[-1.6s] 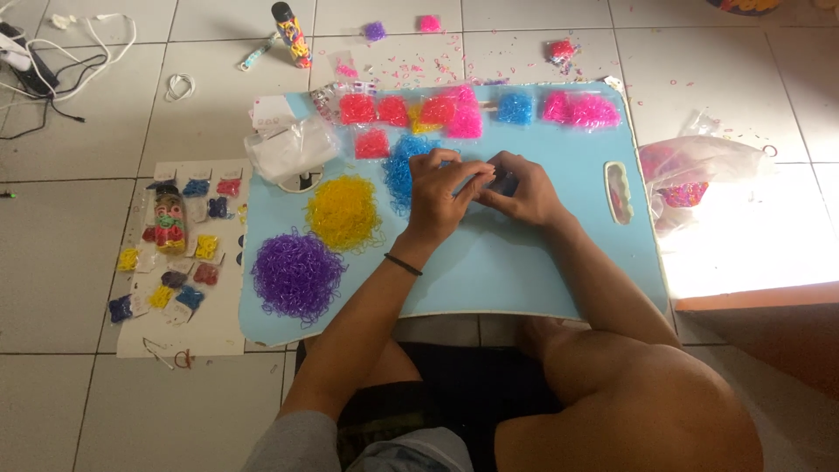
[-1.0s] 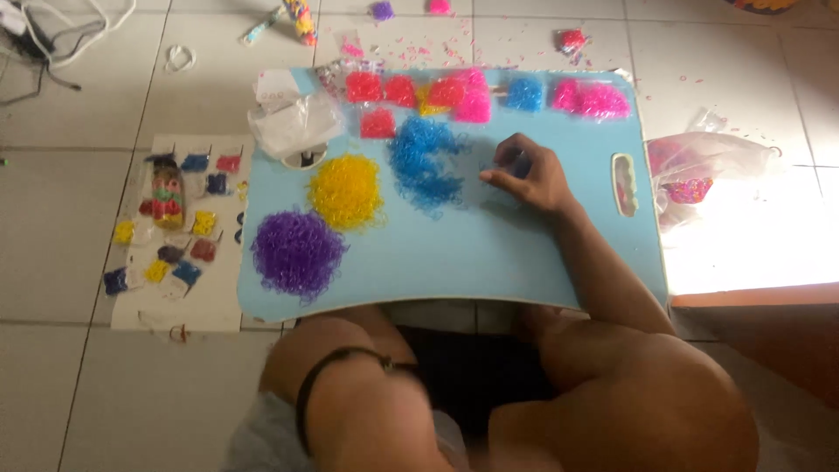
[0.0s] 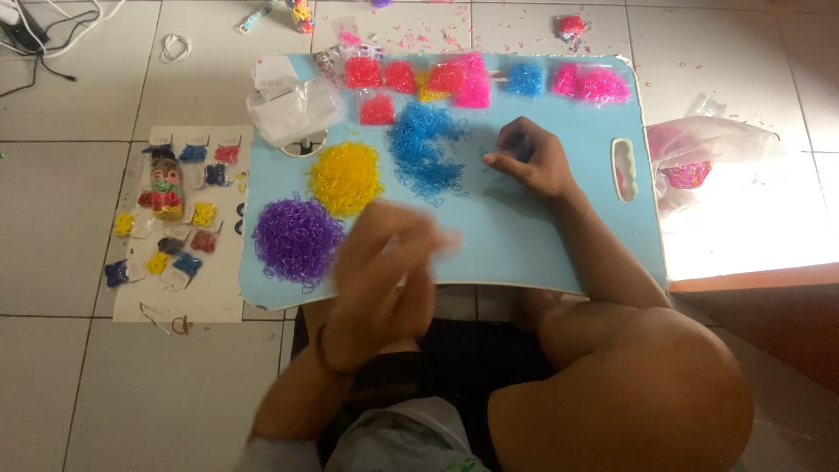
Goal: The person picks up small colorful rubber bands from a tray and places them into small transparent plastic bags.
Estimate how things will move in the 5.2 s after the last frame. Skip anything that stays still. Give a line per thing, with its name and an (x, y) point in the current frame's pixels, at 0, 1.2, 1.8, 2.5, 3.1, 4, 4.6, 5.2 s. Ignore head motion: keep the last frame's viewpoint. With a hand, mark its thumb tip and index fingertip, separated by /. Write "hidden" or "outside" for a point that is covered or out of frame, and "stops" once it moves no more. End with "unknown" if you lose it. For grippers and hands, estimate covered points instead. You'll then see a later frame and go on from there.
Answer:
small clear plastic bag of blue rubber bands: (519, 149) (535, 148) (532, 155) (528, 153) (521, 156) (505, 170) (501, 171) (508, 164)
left hand: (435, 256)/(461, 248) (474, 168)/(476, 166) (482, 147)/(483, 145) (471, 144)/(473, 141) (471, 143)/(473, 139) (494, 165)/(497, 161) (491, 162)/(496, 155) (484, 154)/(486, 146)
right hand: (486, 162)/(498, 147) (508, 153)/(508, 141) (505, 160)/(504, 147) (500, 156)/(502, 145) (492, 167)/(495, 155) (476, 182)/(485, 161) (473, 184)/(481, 162) (482, 176)/(490, 158)

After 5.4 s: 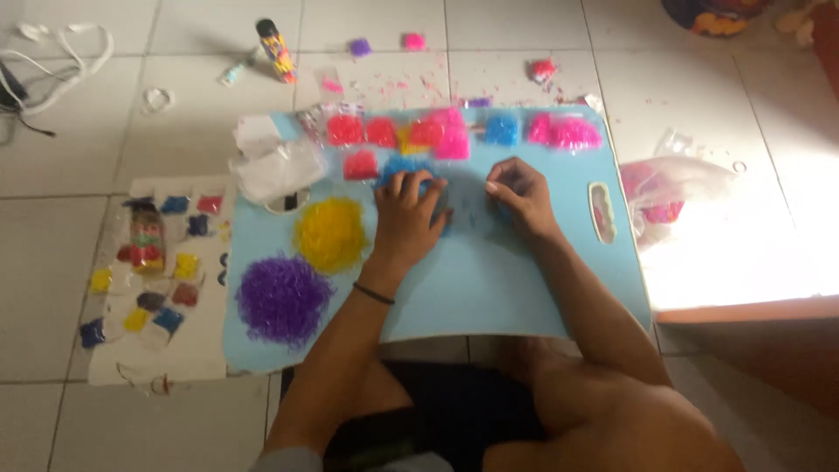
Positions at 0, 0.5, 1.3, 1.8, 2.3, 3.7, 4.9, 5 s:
small clear plastic bag of blue rubber bands: (511, 191) (507, 188) (511, 182) (512, 182) (504, 185) (490, 174) stops
left hand: (447, 212)/(443, 186) (442, 195)/(444, 196) (424, 177)/(427, 173) (433, 180)/(434, 176) (465, 161)/(463, 176) (484, 185)/(483, 169) stops
right hand: (486, 187)/(490, 180) (482, 188)/(487, 182) (482, 183)/(486, 177) (486, 181)/(488, 176) (477, 190)/(481, 182) (507, 187)/(491, 155) (492, 185)/(492, 189) (489, 187)/(491, 192)

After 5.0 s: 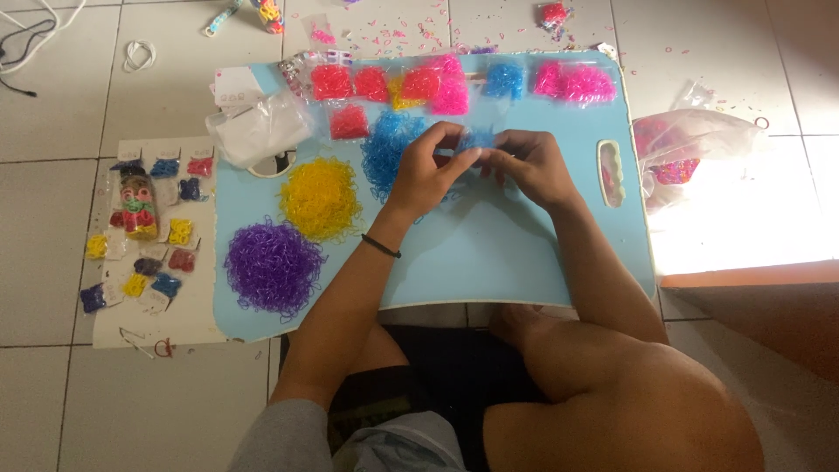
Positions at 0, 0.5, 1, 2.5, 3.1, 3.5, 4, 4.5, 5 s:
small clear plastic bag of blue rubber bands: (477, 140) (463, 153) (481, 179) (484, 179) (478, 152) (482, 151) (486, 143) stops
left hand: (480, 151)/(471, 138) (468, 159)/(459, 140) (491, 192)/(490, 174) (490, 182)/(494, 158) (478, 156)/(476, 142) (482, 160)/(476, 153) (476, 152)/(477, 149) (481, 158)/(472, 142) (476, 158)/(470, 149)
right hand: (482, 156)/(485, 161) (514, 146)/(530, 95) (496, 187)/(489, 173) (502, 163)/(485, 173) (483, 166)/(495, 159) (490, 160)/(494, 156) stops

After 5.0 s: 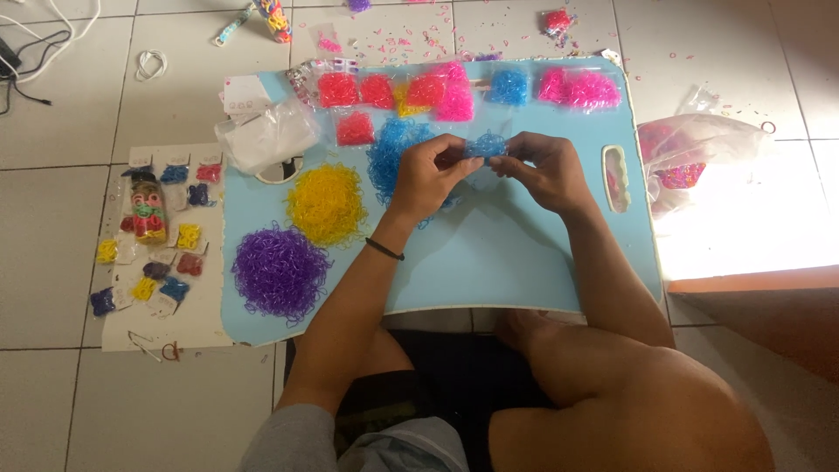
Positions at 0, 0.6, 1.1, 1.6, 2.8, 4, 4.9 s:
small clear plastic bag of blue rubber bands: (486, 147) (487, 148) (486, 147) (488, 146) (510, 153) (498, 159) (496, 169)
left hand: (479, 161)/(473, 153) (480, 159)/(474, 148) (476, 153)/(475, 150) (476, 151)/(477, 145) (441, 153)/(441, 153) (477, 155)/(480, 148) (486, 171)/(486, 166)
right hand: (497, 165)/(497, 161) (493, 166)/(497, 147) (498, 164)/(499, 154) (501, 163)/(506, 153) (484, 154)/(489, 146) (470, 173)/(490, 143) (463, 189)/(481, 143)

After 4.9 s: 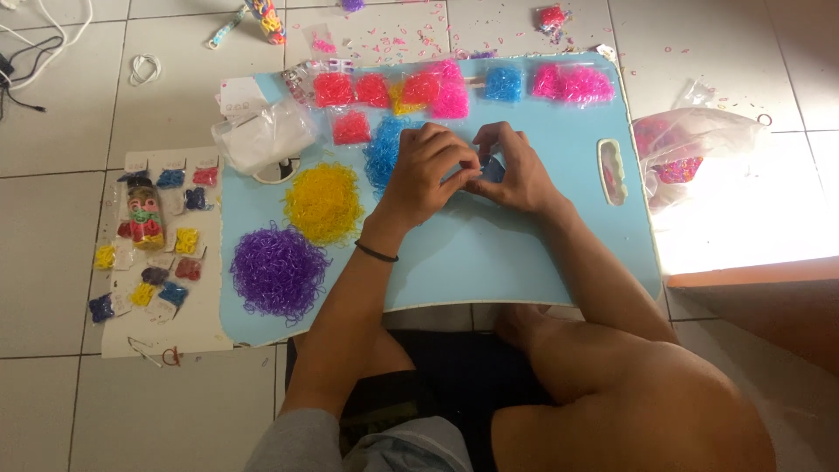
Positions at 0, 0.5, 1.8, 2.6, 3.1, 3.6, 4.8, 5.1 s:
small clear plastic bag of blue rubber bands: (492, 167) (489, 164) (491, 162) (498, 158) (495, 182) (473, 149) (512, 140) (512, 145)
left hand: (482, 168)/(482, 163) (473, 164)/(479, 158) (477, 162)/(485, 154) (480, 156)/(488, 140) (500, 199)/(499, 180) (478, 166)/(467, 142) (433, 151)/(428, 136) (441, 164)/(438, 145)
right hand: (460, 187)/(477, 141) (460, 185)/(478, 140) (463, 184)/(476, 146) (473, 168)/(478, 145) (511, 151)/(474, 143) (484, 158)/(487, 151) (485, 145)/(490, 125) (482, 149)/(486, 136)

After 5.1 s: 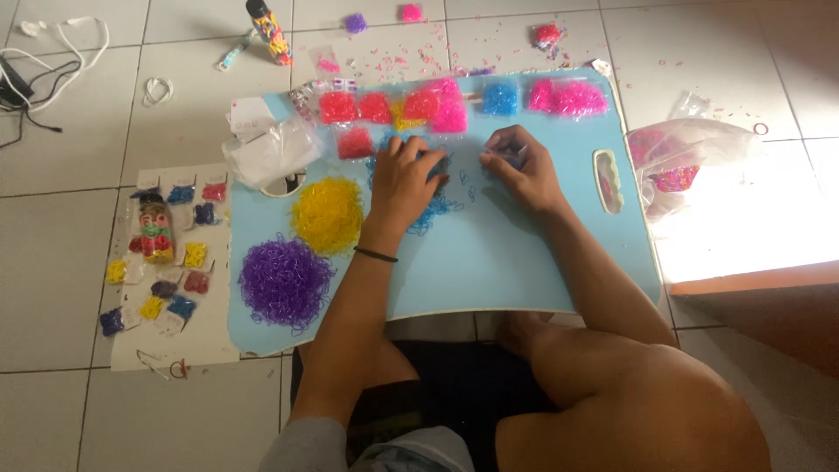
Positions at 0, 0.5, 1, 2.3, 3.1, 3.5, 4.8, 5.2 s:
small clear plastic bag of blue rubber bands: (510, 156) (510, 155) (506, 160) (500, 170) (504, 163) (509, 160) (505, 164) (502, 167)
left hand: (442, 175)/(440, 157) (443, 165)/(441, 165) (466, 136)/(467, 140) (496, 166)/(495, 162) (443, 154)/(450, 145) (452, 174)/(464, 155) (476, 153)/(479, 151) (493, 167)/(497, 160)
right hand: (481, 160)/(486, 148) (481, 159)/(487, 152) (479, 165)/(481, 156) (475, 183)/(484, 160) (477, 177)/(487, 165) (479, 172)/(489, 161) (478, 176)/(487, 164) (472, 182)/(484, 157)

